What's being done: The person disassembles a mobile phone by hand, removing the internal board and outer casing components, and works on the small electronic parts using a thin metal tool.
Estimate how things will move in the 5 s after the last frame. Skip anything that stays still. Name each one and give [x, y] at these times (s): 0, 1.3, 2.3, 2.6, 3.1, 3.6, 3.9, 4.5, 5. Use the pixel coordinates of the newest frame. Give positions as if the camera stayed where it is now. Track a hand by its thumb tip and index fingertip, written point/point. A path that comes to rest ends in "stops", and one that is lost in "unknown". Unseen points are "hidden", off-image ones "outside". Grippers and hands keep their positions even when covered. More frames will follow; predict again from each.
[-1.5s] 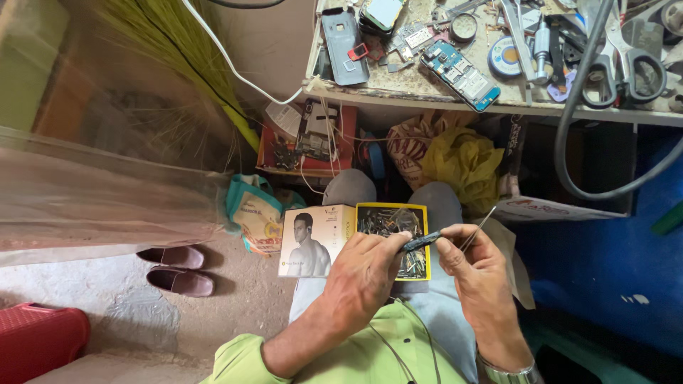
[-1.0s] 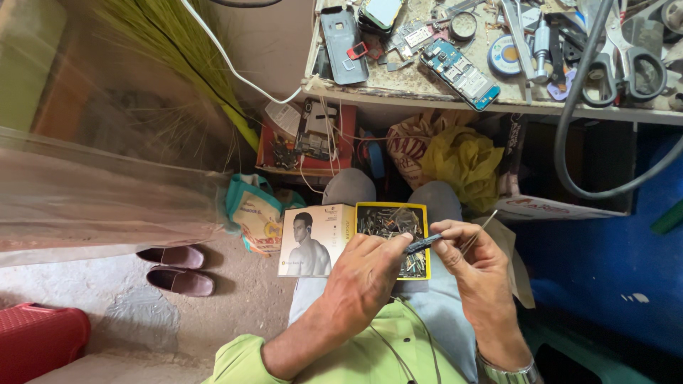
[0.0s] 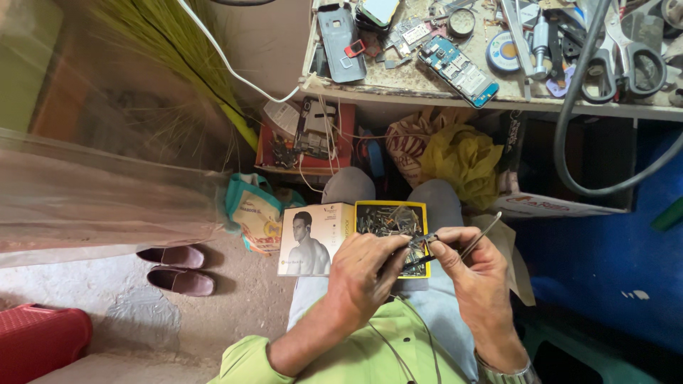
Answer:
black phone frame: [418, 251] [410, 262] [411, 264] [408, 271] [409, 269] [407, 267] [405, 264] [407, 266] [410, 272]
metal tweezers: [480, 235] [470, 235] [467, 236] [458, 243] [455, 242] [457, 243] [466, 241] [475, 234] [484, 248]
left hand: [406, 253]/[405, 239] [393, 246]/[400, 241] [396, 258]/[398, 249] [403, 258]/[401, 254] [403, 261]/[398, 257] [400, 261]/[401, 250] [398, 259]/[399, 247] [399, 258]/[402, 252] [398, 265]/[407, 259]
right hand: [437, 249]/[440, 237] [438, 253]/[430, 242] [436, 258]/[428, 246] [428, 266]/[424, 249] [428, 264]/[421, 250] [428, 260]/[424, 245] [434, 257]/[430, 242] [452, 247]/[440, 242] [483, 252]/[462, 242]

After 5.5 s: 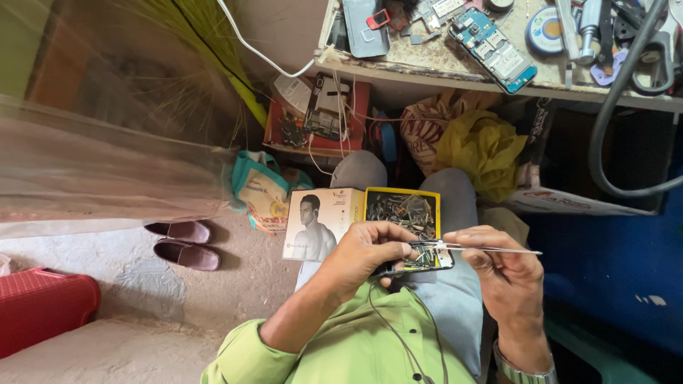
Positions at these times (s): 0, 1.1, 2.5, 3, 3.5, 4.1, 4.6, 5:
black phone frame: [419, 257] [421, 258] [419, 251] [419, 255] [418, 256] [408, 247] stops
metal tweezers: [480, 249] [486, 239] [475, 238] [466, 228] [453, 223] [434, 232] [426, 240] [479, 225]
left hand: [408, 249]/[414, 244] [411, 250]/[416, 246] [412, 248]/[414, 236] [407, 265]/[419, 249] [404, 263]/[417, 251] [404, 231]/[406, 230] [407, 233]/[406, 230] [398, 222]/[405, 229]
right hand: [466, 254]/[461, 239] [473, 242]/[467, 233] [457, 240]/[453, 232] [448, 233]/[446, 229] [438, 228]/[435, 231] [422, 241]/[429, 227] [417, 238]/[423, 231] [447, 237]/[447, 237]

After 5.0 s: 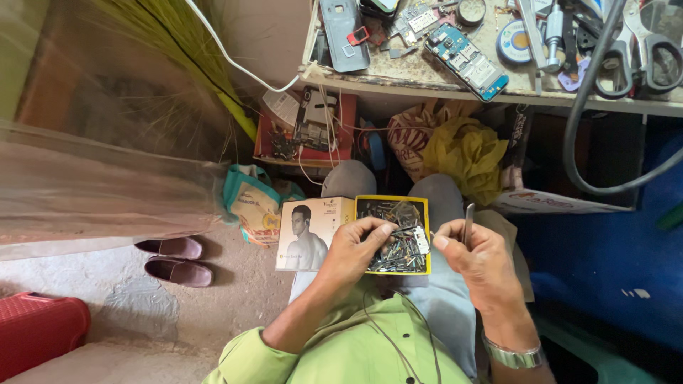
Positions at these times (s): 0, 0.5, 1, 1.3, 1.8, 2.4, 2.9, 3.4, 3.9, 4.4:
metal tweezers: [467, 228] [481, 226] [472, 230] [466, 229] [455, 234] [453, 249] [454, 245] [518, 234] [523, 232] [590, 103]
tiny electronic component: [432, 234] [441, 236] [430, 241] [427, 238] [423, 240] [415, 243] [417, 242] [419, 244] [415, 235] [407, 123]
left hand: [389, 228]/[396, 235] [396, 244]/[396, 236] [424, 248]/[428, 234] [421, 246]/[422, 239] [419, 250]/[415, 243] [414, 246]/[415, 255] [412, 250]/[409, 245] [413, 251]/[412, 244] [408, 243]/[406, 230] [400, 131]/[399, 120]
right hand: [437, 241]/[438, 241] [447, 243]/[447, 243] [439, 247]/[436, 246] [436, 246]/[427, 248] [430, 244]/[424, 258] [423, 250]/[422, 243] [434, 239]/[433, 238] [491, 225]/[481, 231] [498, 227]/[494, 218] [571, 133]/[593, 104]

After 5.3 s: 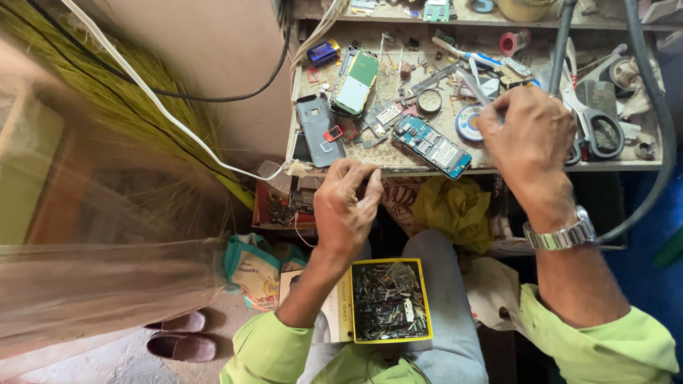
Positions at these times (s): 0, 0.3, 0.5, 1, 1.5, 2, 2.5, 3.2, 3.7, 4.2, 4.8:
metal tweezers: [530, 149] [528, 132] [526, 122] stops
red and grey utility knife: [476, 90] [475, 103] [417, 167] [398, 185] [395, 183] [393, 182] [392, 183] [391, 183] [390, 181] [393, 180] [401, 184]
left hand: [379, 173]/[376, 165] [379, 173]/[374, 168] [383, 178]/[378, 171] [383, 183]/[379, 168] [381, 185]/[379, 176] [383, 183]/[379, 171] [383, 188]/[381, 176] [383, 188]/[380, 178] [384, 187]/[378, 182] [380, 184]/[377, 177] [382, 184]/[378, 170]
right hand: [486, 112]/[500, 112] [498, 122]/[496, 123] [433, 186]/[436, 178] [414, 210]/[405, 180] [412, 213]/[400, 179] [412, 213]/[396, 180] [415, 219]/[395, 182] [414, 219]/[393, 182] [418, 219]/[394, 182] [417, 217]/[396, 180] [419, 216]/[408, 181]

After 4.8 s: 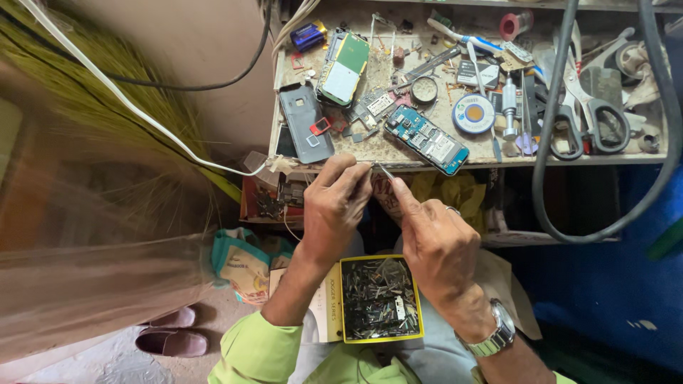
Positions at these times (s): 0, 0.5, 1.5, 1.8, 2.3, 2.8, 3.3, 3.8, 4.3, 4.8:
red and grey utility knife: [390, 177] [388, 176] [386, 177] [387, 178] [386, 177] [381, 180] [381, 177] [427, 184] [423, 205] [419, 223]
tiny electronic component: [372, 164] [373, 164] [372, 162] [373, 163] [373, 162] [372, 166] [370, 165] [367, 180] [376, 211] [397, 246]
left hand: [369, 178]/[365, 164] [370, 179]/[366, 164] [369, 182]/[367, 163] [371, 181]/[369, 163] [373, 182]/[369, 168] [372, 189]/[372, 170] [367, 177]/[363, 167] [363, 187]/[365, 181] [367, 218]/[375, 216] [391, 257]/[389, 246]
right hand: [409, 210]/[395, 176] [405, 210]/[392, 175] [403, 211]/[389, 174] [403, 209]/[391, 175] [400, 209]/[390, 175] [404, 217]/[385, 181] [400, 214]/[382, 180] [430, 203]/[436, 191] [428, 232]/[421, 214] [409, 253]/[403, 246]

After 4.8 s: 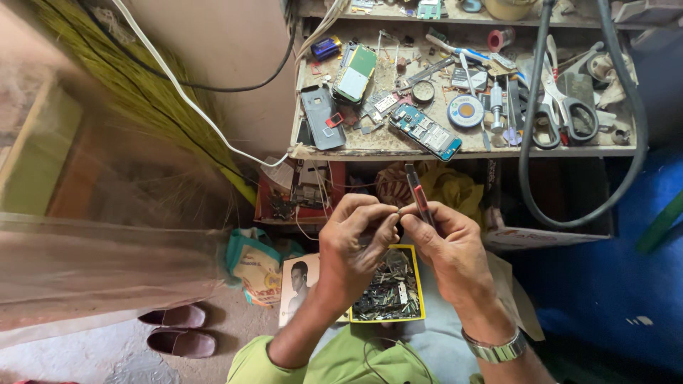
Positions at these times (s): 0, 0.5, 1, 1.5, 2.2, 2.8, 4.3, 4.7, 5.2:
red and grey utility knife: [418, 195] [419, 201] [419, 197] [413, 201] [417, 198] [409, 208] [422, 215] [418, 218] [483, 92]
tiny electronic component: [399, 212] [400, 221] [401, 223] [397, 227] [396, 228] [396, 228] [401, 240] [397, 239] [351, 254]
left hand: [394, 218]/[392, 208] [394, 230]/[393, 216] [395, 233]/[390, 213] [389, 235]/[387, 222] [389, 238]/[384, 223] [388, 237]/[389, 224] [396, 249]/[394, 242] [390, 246]/[386, 236] [345, 259]/[348, 260]
right hand: [409, 222]/[404, 217] [413, 228]/[407, 220] [414, 223]/[408, 221] [411, 228]/[401, 225] [412, 224]/[400, 226] [403, 234]/[394, 234] [411, 240]/[404, 235] [409, 238]/[398, 231] [486, 119]/[494, 93]

